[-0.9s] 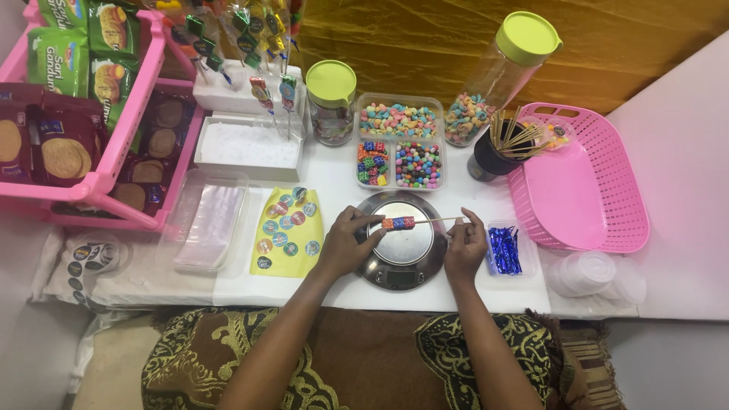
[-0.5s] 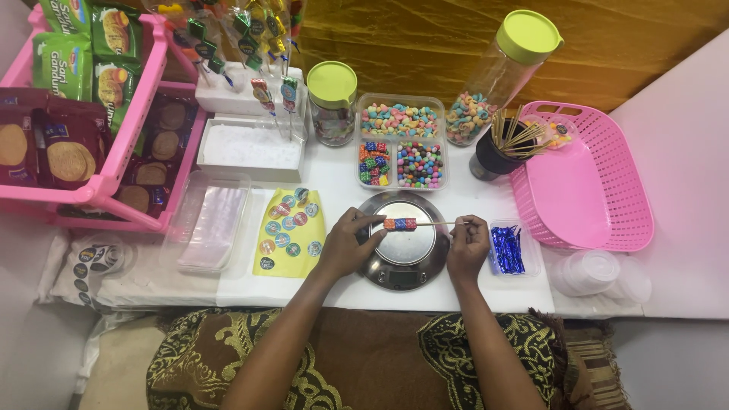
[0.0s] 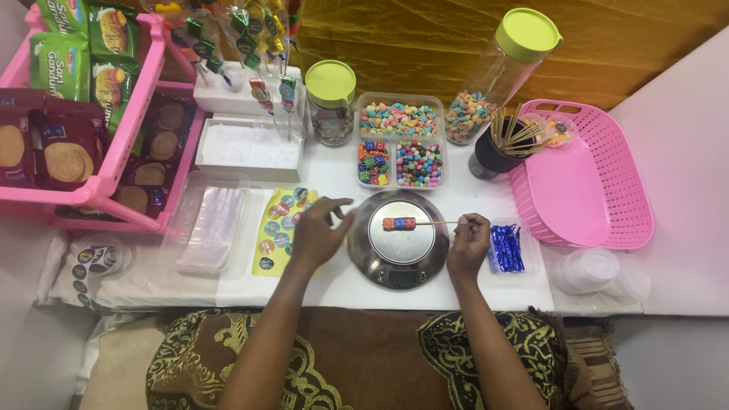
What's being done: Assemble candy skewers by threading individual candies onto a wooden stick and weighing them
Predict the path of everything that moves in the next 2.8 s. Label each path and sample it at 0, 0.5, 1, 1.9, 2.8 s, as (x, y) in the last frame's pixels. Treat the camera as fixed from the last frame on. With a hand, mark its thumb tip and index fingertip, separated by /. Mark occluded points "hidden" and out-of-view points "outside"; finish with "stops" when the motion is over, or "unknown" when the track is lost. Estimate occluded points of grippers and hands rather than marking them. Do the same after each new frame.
small clear plastic bag: hidden hidden (220, 209) (200, 181) (271, 205)
left hand: (353, 214)/(352, 202) (231, 198)/(226, 199) (231, 224)/(211, 203) (201, 199)/(186, 187) (261, 184)/(263, 181)

